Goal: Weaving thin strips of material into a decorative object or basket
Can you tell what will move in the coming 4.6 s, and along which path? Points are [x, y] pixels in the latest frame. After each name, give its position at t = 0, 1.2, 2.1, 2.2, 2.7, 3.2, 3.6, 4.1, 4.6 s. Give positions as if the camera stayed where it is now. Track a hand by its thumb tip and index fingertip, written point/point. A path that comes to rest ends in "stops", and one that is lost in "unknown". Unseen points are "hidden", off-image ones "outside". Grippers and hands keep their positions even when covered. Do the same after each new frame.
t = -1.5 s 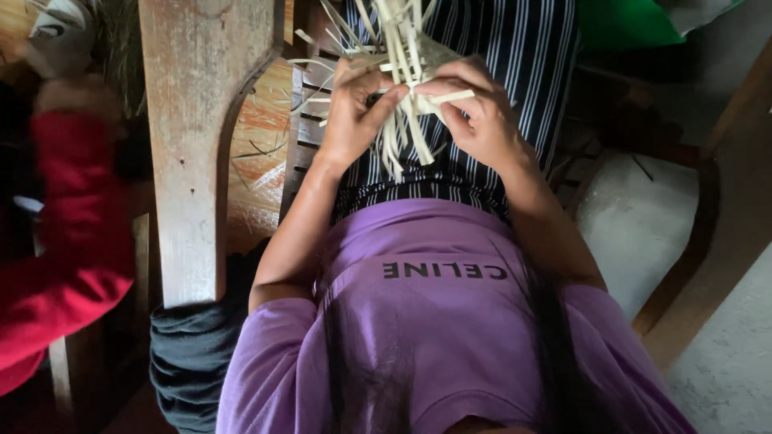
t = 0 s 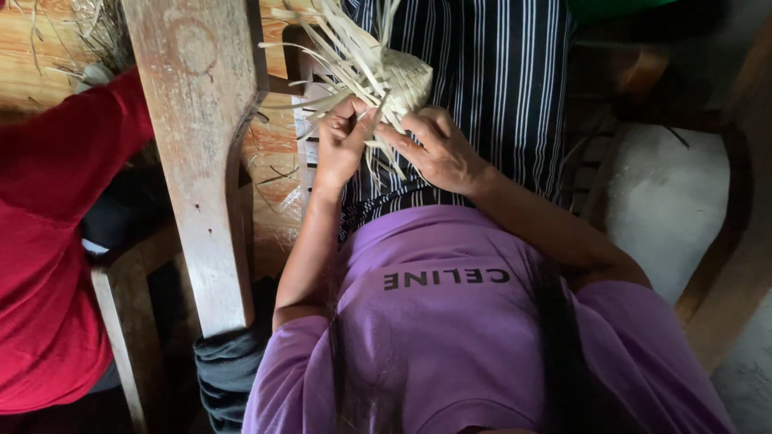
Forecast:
small woven straw basket with loose strips: [393, 84] [388, 91] [388, 105] [391, 103] [380, 97] [377, 83] [382, 76] [388, 82] [393, 100]
left hand: [380, 112]/[381, 115] [352, 116]/[344, 115] [380, 131]/[378, 121] [382, 127]/[382, 118] [360, 106]/[358, 92] [355, 88]/[362, 93] [368, 87]/[363, 102] [376, 100]/[377, 100] [392, 124]/[390, 111]
right hand: [396, 137]/[375, 130] [411, 108]/[411, 67] [420, 105]/[417, 93] [420, 110]/[421, 78] [416, 104]/[405, 68] [425, 97]/[416, 60] [423, 78]/[416, 51] [412, 98]/[399, 84] [424, 114]/[408, 101]

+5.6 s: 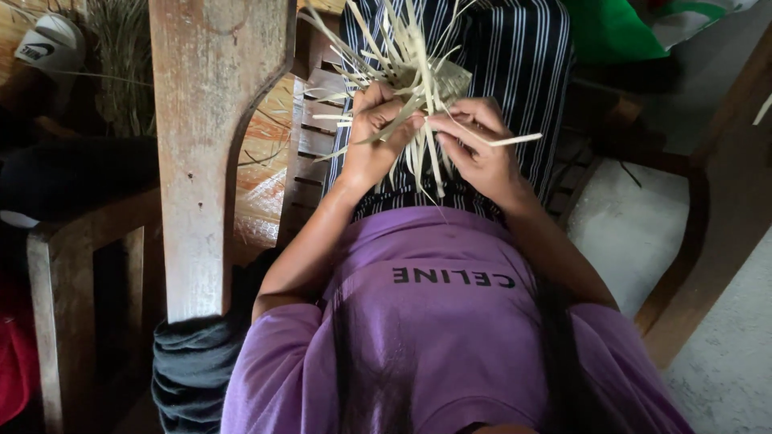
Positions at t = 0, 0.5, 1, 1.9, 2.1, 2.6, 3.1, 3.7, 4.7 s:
small woven straw basket with loose strips: [427, 96] [427, 93] [428, 93] [430, 103] [425, 102] [421, 105] [416, 104] [415, 98] [444, 86]
left hand: [421, 118]/[418, 122] [429, 117]/[423, 111] [430, 106]/[427, 116] [438, 124]/[445, 111] [432, 120]/[439, 98] [432, 124]/[416, 125] [429, 123]/[409, 109] [425, 102]/[404, 108] [452, 114]/[444, 110]
right hand: [441, 133]/[431, 120] [435, 104]/[433, 97] [431, 119]/[432, 118] [445, 106]/[438, 101] [451, 96]/[444, 95] [430, 133]/[432, 135] [435, 114]/[438, 90] [431, 110]/[428, 102] [475, 121]/[475, 111]

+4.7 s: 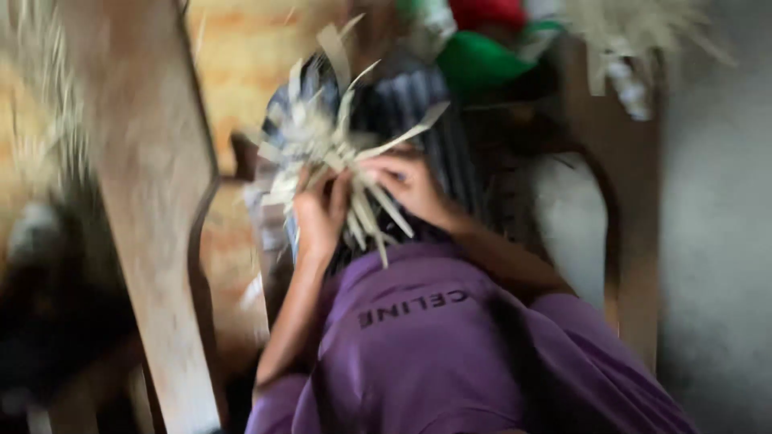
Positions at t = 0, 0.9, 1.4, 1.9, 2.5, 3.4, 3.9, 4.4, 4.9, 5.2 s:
small woven straw basket with loose strips: [332, 154] [359, 148] [366, 147] [367, 157] [369, 143] [371, 142] [385, 140] [381, 141] stops
left hand: [347, 173]/[341, 172] [350, 162]/[345, 160] [356, 151]/[343, 169] [351, 180]/[355, 162] [361, 170]/[359, 172] [376, 171]/[371, 169] [383, 177]/[377, 178] [394, 179]/[387, 181] [383, 178]/[378, 181] [385, 173]/[381, 177]
right hand: [367, 171]/[364, 164] [581, 31]/[587, 35] [417, 147]/[415, 137] [388, 167]/[388, 165] [390, 144]/[398, 141] [399, 163]/[396, 160] [405, 145]/[406, 149] [397, 158]/[403, 164] [400, 156]/[399, 145] [397, 156]/[400, 151]

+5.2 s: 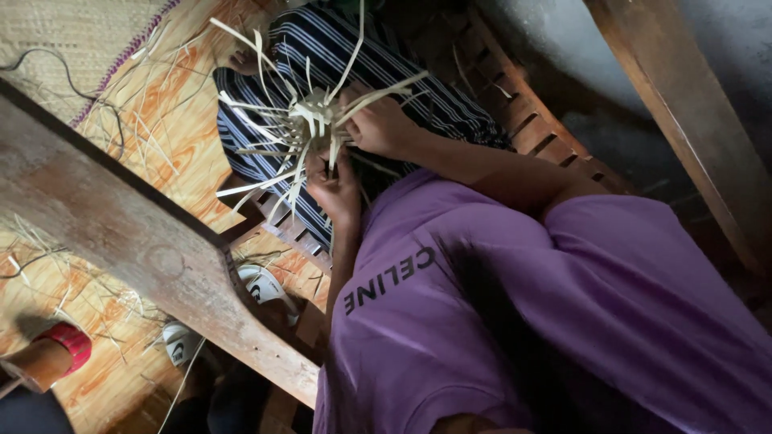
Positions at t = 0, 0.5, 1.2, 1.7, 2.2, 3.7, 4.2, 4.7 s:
small woven straw basket with loose strips: [317, 122] [314, 124] [319, 133] [321, 151] [312, 146] [311, 161] [305, 170] [305, 176]
left hand: [338, 146]/[338, 151] [333, 151]/[332, 155] [323, 162]/[319, 168] [306, 193]/[288, 173] [311, 153]/[314, 139] [298, 195]/[298, 202] [265, 247]/[271, 247] [261, 254]/[244, 237]
right hand: [345, 117]/[344, 110] [347, 119]/[340, 112] [353, 72]/[358, 72] [344, 101]/[343, 103] [344, 92]/[339, 92] [340, 133]/[339, 125] [321, 140]/[318, 134] [320, 148]/[322, 139]

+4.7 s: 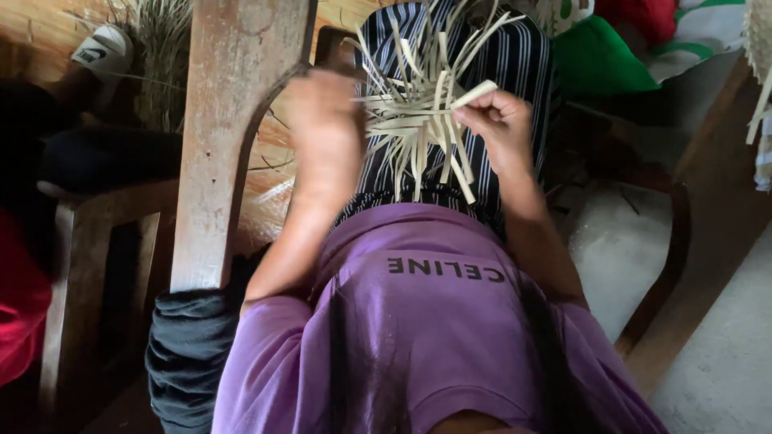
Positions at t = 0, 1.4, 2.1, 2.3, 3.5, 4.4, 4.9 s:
small woven straw basket with loose strips: [427, 113] [436, 112] [440, 116] [440, 119] [440, 122] [431, 125] [426, 123]
left hand: [333, 107]/[340, 81] [443, 120]/[434, 128] [459, 126]/[451, 122] [455, 125]/[448, 121] [457, 133]/[451, 121] [446, 132]/[434, 139] [421, 139]/[425, 139]
right hand: [453, 114]/[464, 112] [459, 113]/[460, 108] [461, 127]/[451, 123] [462, 119]/[456, 115] [460, 132]/[450, 127] [436, 137]/[440, 129] [437, 147]/[435, 129]

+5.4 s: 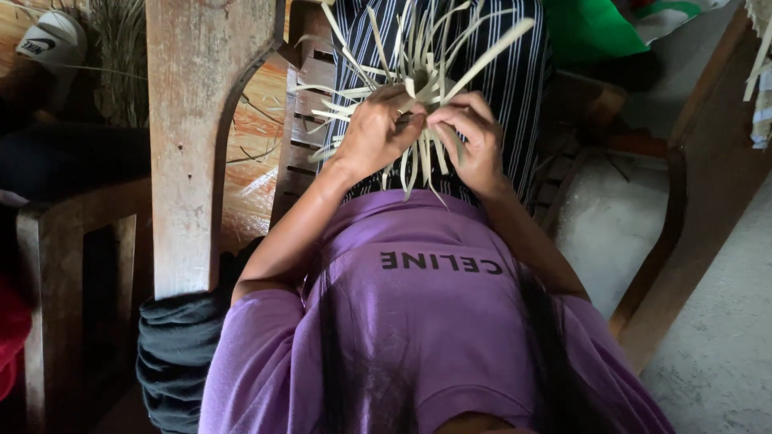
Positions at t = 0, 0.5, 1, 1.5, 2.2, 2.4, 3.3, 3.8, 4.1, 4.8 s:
left hand: [422, 121]/[420, 119] [421, 122]/[428, 119] [445, 122]/[431, 133] [429, 114]/[430, 117] [411, 100]/[423, 101] [361, 116]/[374, 120] [400, 113]/[405, 115] [387, 125]/[391, 124] [379, 114]/[370, 121] [386, 128]/[383, 125]
right hand: [434, 119]/[429, 118] [437, 134]/[425, 125] [443, 114]/[436, 110] [448, 115]/[468, 99] [448, 115]/[428, 109] [441, 122]/[422, 112] [445, 114]/[444, 105] [444, 113]/[445, 97] [442, 114]/[439, 105] [419, 126]/[446, 93]

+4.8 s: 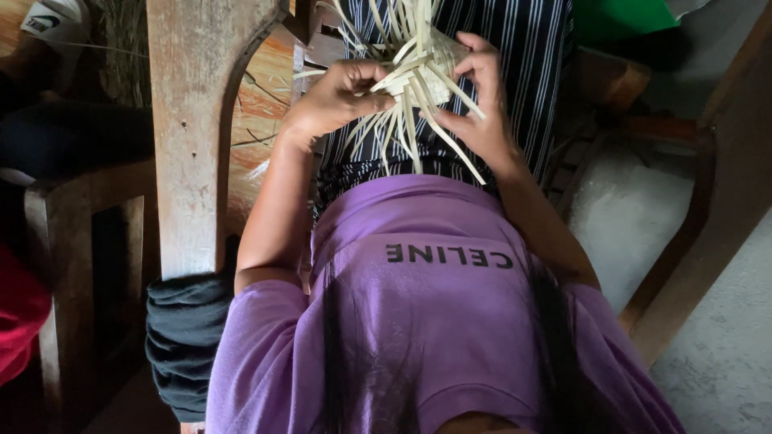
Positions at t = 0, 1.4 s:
left hand: [394, 107]/[390, 104] [392, 102]/[406, 91]
right hand: [428, 106]/[458, 70] [426, 101]/[453, 44]

